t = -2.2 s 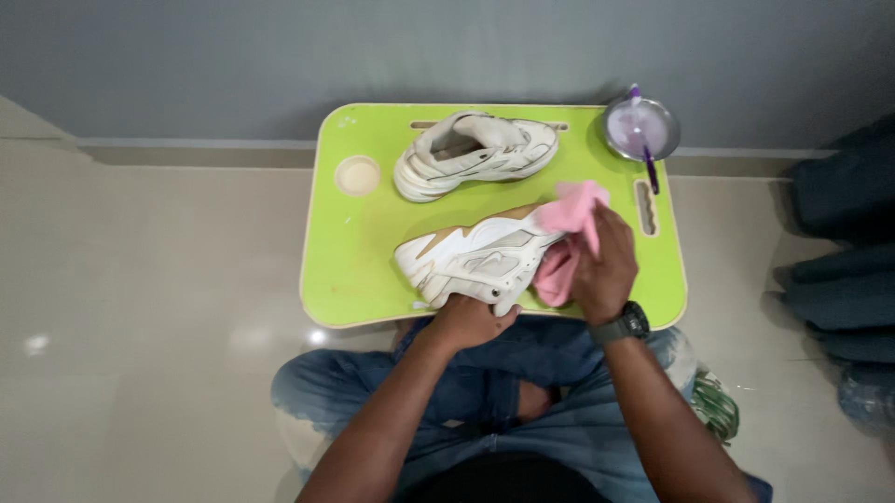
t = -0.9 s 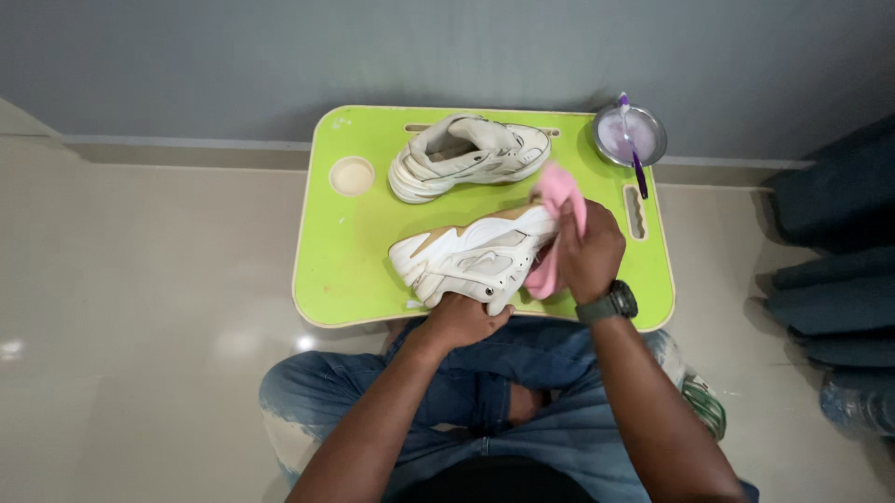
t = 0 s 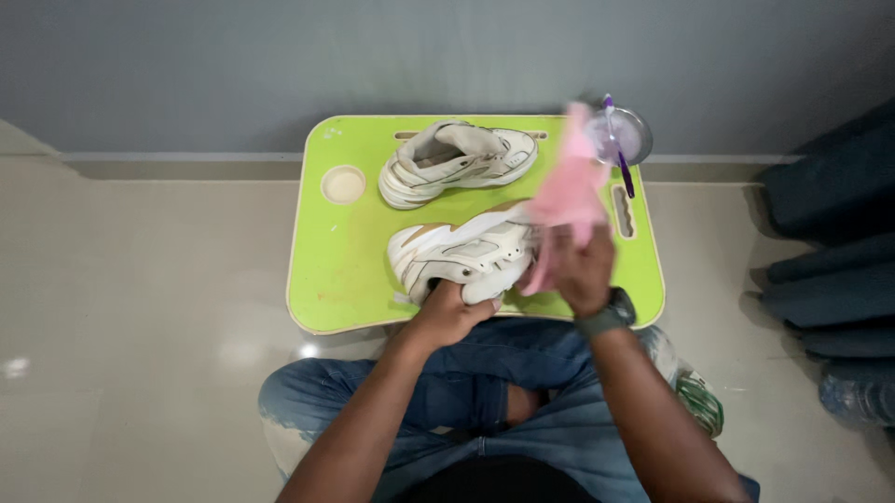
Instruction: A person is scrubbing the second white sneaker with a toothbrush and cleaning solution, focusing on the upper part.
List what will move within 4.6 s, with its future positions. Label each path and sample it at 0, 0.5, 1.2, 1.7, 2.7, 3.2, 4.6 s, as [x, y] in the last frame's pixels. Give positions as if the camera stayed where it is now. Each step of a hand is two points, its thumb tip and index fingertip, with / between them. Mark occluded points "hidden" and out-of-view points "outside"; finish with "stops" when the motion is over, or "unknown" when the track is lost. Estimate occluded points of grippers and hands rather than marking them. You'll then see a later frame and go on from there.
white sneaker: [468, 256] [481, 208] [442, 202] [434, 214] [424, 232] [435, 190] [433, 222]
pink cloth: [566, 200] [518, 272] [484, 229] [519, 157] [454, 145] [475, 257] [463, 139]
left hand: [500, 298]/[500, 258] [464, 257]/[458, 220] [416, 230]/[430, 204] [405, 238]/[420, 208] [408, 237]/[425, 208] [395, 223]/[416, 198] [411, 227]/[428, 201]
right hand: [547, 220]/[557, 218] [496, 307]/[498, 319] [470, 283]/[475, 285] [500, 201]/[479, 227] [459, 201]/[474, 141] [487, 301]/[491, 269] [462, 185]/[470, 137]

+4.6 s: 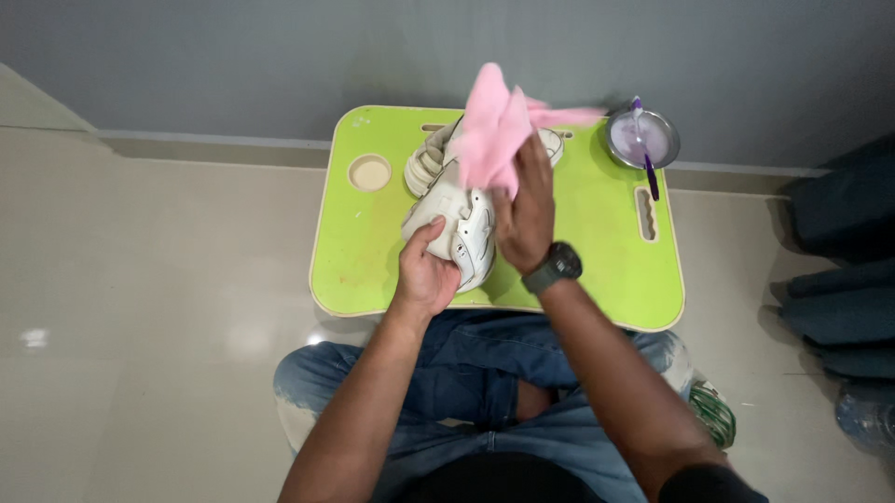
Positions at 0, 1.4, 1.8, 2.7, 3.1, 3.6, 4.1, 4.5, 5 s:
white sneaker: [457, 214] [448, 177] [473, 216] [480, 211] [463, 184] [472, 214] [447, 178] [455, 220] [468, 197]
pink cloth: [496, 131] [485, 244] [537, 132] [552, 131] [507, 253] [523, 128] [492, 259] [493, 132] [523, 262]
left hand: [437, 218]/[454, 194] [409, 214]/[429, 189] [455, 235]/[467, 209] [463, 232]/[468, 203] [431, 214]/[449, 193] [459, 234]/[464, 205] [406, 210]/[426, 190] [436, 236]/[445, 207] [430, 237]/[441, 207]
right hand: [492, 177]/[503, 131] [482, 288]/[486, 258] [528, 186]/[557, 150] [528, 164]/[550, 126] [492, 304]/[486, 275] [538, 180]/[558, 142] [517, 295]/[515, 269] [503, 182]/[507, 120] [538, 279]/[554, 254]

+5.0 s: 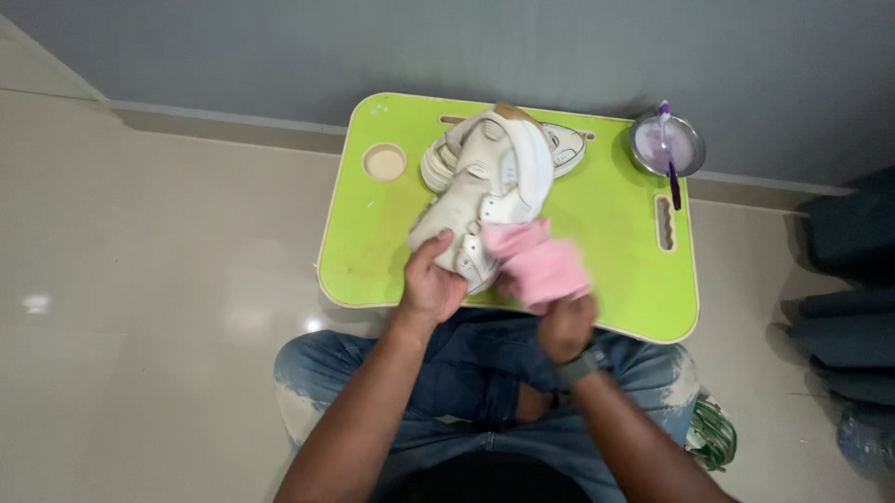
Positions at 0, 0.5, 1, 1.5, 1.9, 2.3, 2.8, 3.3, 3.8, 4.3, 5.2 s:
white sneaker: [487, 193] [469, 233] [512, 199] [487, 220] [510, 196] [503, 213] [501, 191] [500, 216] [503, 186] [540, 236] [560, 235]
pink cloth: [537, 263] [539, 155] [579, 255] [544, 175] [580, 263] [606, 126] [519, 272] [599, 129] [520, 266] hidden hidden
left hand: [445, 232]/[458, 202] [467, 234]/[476, 206] [476, 237]/[484, 209] [488, 231]/[492, 204] [480, 231]/[484, 203] [482, 237]/[488, 210] [460, 230]/[472, 204] [482, 236]/[487, 206] [467, 225]/[478, 201] [513, 205]/[514, 197] [584, 262]/[587, 189]
right hand: [551, 282]/[570, 257] [523, 224]/[538, 177] [591, 268]/[609, 249] [532, 238]/[553, 191] [616, 260]/[622, 242] [567, 201]/[600, 168] [540, 311]/[539, 284] [583, 199]/[592, 170] [531, 310]/[519, 301] [602, 225]/[565, 202] [566, 259]/[542, 256]

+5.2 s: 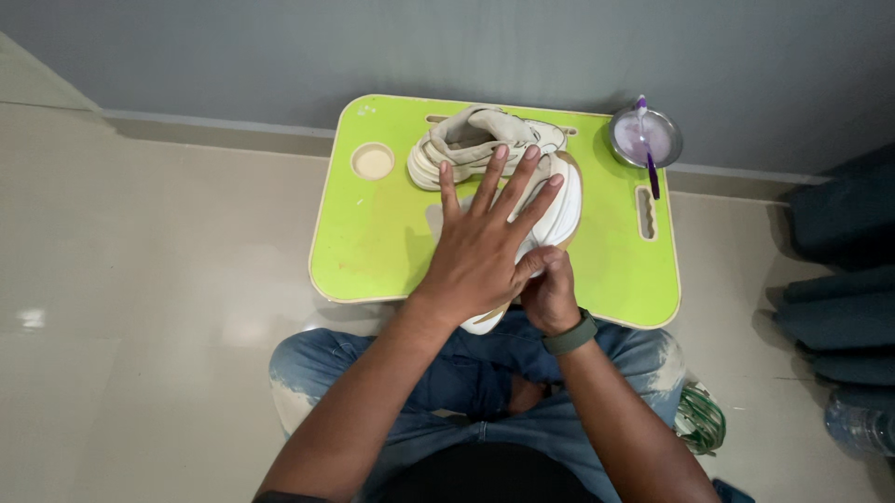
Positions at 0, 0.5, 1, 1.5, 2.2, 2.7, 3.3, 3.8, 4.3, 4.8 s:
white sneaker: [543, 226] [549, 223] [549, 226] [540, 226] [509, 195] [505, 197] [499, 212] [524, 222] [531, 223] [532, 224]
pink cloth: hidden hidden hidden hidden [522, 279] [567, 241] [583, 196] stops
left hand: [561, 248]/[562, 177] [572, 269]/[565, 206] [584, 256]/[565, 181] [412, 218]/[392, 193] [514, 236]/[449, 175] [514, 236]/[461, 181] [508, 248]/[462, 194] [542, 263]/[504, 210] [550, 265]/[516, 204] [552, 264]/[518, 206]
right hand: [552, 252]/[528, 249] [565, 229]/[538, 208] [557, 233]/[530, 212] [624, 206]/[581, 180] [561, 214]/[538, 210] [651, 206]/[598, 181] [522, 214]/[531, 203] [551, 222]/[566, 220] [559, 219]/[569, 221] [559, 220]/[572, 218]

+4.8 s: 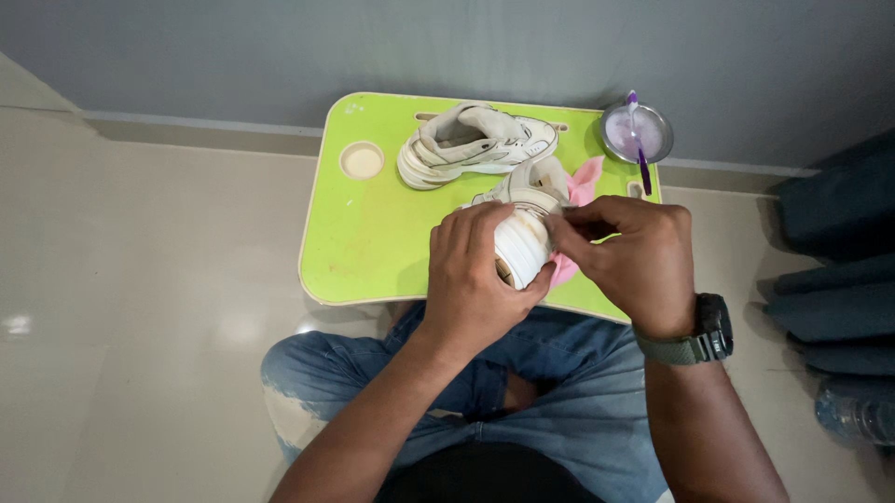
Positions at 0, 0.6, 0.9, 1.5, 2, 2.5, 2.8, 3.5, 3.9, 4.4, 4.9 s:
white sneaker: [526, 222] [525, 222] [526, 224] [524, 220] [523, 221] [522, 221] [520, 223] [527, 224] [522, 224] [508, 214] [497, 208]
left hand: [547, 263]/[512, 204] [547, 262]/[511, 206] [545, 264]/[509, 205] [544, 263]/[508, 203] [543, 264]/[507, 206] [541, 264]/[507, 205] [541, 266]/[510, 202] [546, 271]/[517, 209] [545, 269]/[512, 207] [513, 259]/[482, 191] [495, 250]/[469, 183]
right hand: [553, 218]/[566, 216] [555, 225]/[567, 218] [552, 225]/[567, 218] [557, 225]/[564, 220] [553, 229]/[564, 219] [554, 228]/[564, 222] [550, 231]/[565, 224] [551, 233]/[571, 226] [558, 229]/[568, 213] [584, 263]/[590, 206] [692, 244]/[691, 231]

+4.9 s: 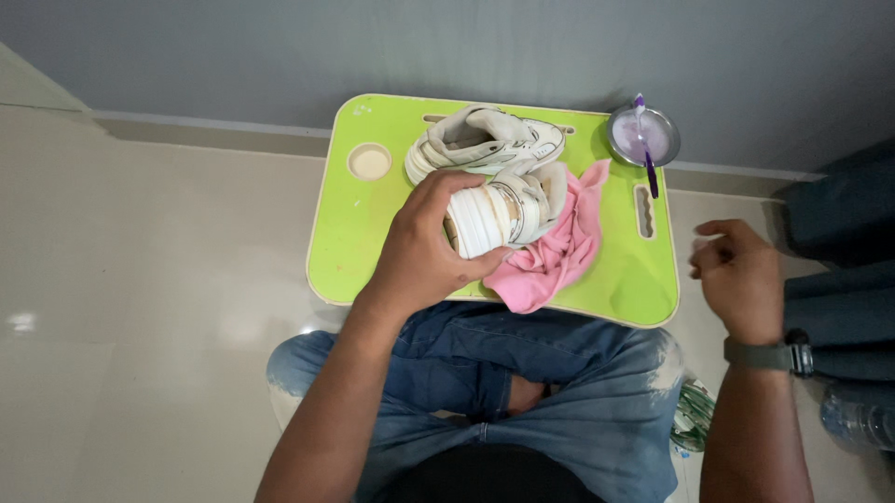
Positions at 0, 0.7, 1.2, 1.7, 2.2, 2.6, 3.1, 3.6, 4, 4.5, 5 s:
white sneaker: [506, 210] [505, 207] [509, 209] [510, 210] [510, 210] [512, 208] [510, 208] [510, 209] [512, 208] [500, 196] [497, 193]
left hand: [504, 251]/[478, 184] [506, 250]/[482, 178] [510, 253]/[489, 180] [514, 255]/[493, 178] [515, 255]/[491, 176] [516, 254]/[495, 177] [515, 254]/[492, 179] [513, 254]/[492, 179] [513, 254]/[492, 176] [497, 234]/[472, 162] [496, 230]/[470, 156]
right hand: [699, 247]/[698, 234] [522, 232]/[522, 211] [529, 233]/[527, 222] [530, 232]/[526, 223] [529, 232]/[526, 222] [533, 231]/[525, 221] [529, 232]/[527, 226] [529, 231]/[527, 222] [538, 237]/[564, 223] [696, 233]/[697, 236] [656, 214]/[674, 189]

